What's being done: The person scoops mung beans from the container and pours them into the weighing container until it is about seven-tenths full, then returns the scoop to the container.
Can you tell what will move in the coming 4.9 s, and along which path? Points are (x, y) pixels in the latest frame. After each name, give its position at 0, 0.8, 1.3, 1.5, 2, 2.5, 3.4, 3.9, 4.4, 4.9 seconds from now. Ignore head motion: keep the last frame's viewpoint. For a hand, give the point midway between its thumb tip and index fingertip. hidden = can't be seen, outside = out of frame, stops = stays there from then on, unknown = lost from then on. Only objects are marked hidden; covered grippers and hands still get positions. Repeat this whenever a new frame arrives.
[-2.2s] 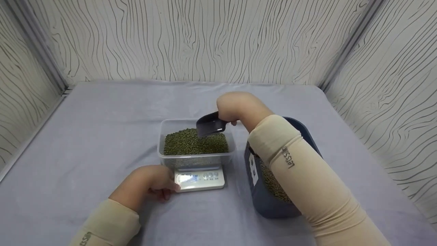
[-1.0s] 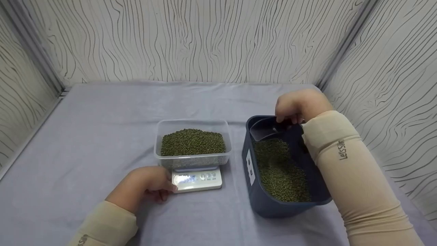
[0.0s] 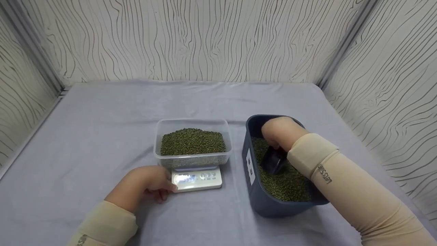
black plastic scoop: (274, 161) (270, 168) (270, 177) (271, 178) (275, 175) (275, 164) (282, 142) (285, 133) (286, 127) (285, 123)
right hand: (282, 147) (273, 169) (275, 174) (276, 175) (284, 166) (288, 154) (299, 136) (306, 132) stops

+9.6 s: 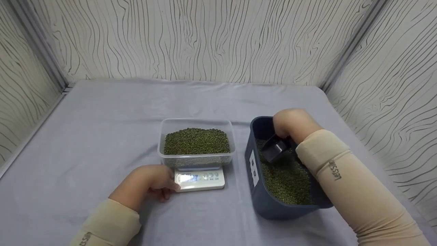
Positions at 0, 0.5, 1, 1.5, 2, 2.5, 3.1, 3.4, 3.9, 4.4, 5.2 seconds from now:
black plastic scoop: hidden (272, 158) (271, 166) (273, 178) (274, 174) (278, 163) (282, 149) (282, 141) (285, 130) (286, 128) (273, 121)

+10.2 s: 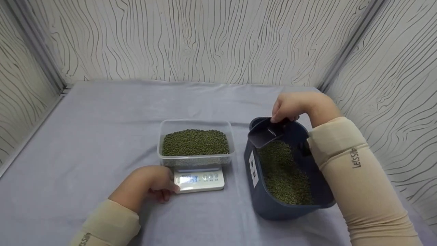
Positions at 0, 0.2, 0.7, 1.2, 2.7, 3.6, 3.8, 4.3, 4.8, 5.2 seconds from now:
black plastic scoop: (266, 133) (272, 133) (285, 148) (283, 160) (278, 183) (279, 174) (281, 169) (283, 160) (287, 146) (290, 133)
right hand: (283, 124) (290, 125) (299, 137) (289, 149) (284, 179) (289, 162) (292, 157) (296, 148) (305, 138) (312, 134)

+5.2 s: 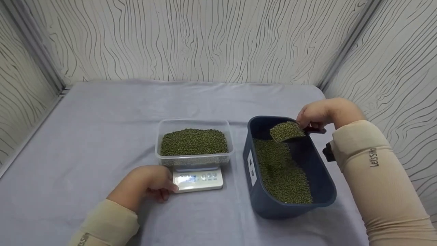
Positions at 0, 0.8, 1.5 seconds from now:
black plastic scoop: (288, 132) (286, 127) (271, 119)
right hand: (310, 132) (310, 130) (294, 123)

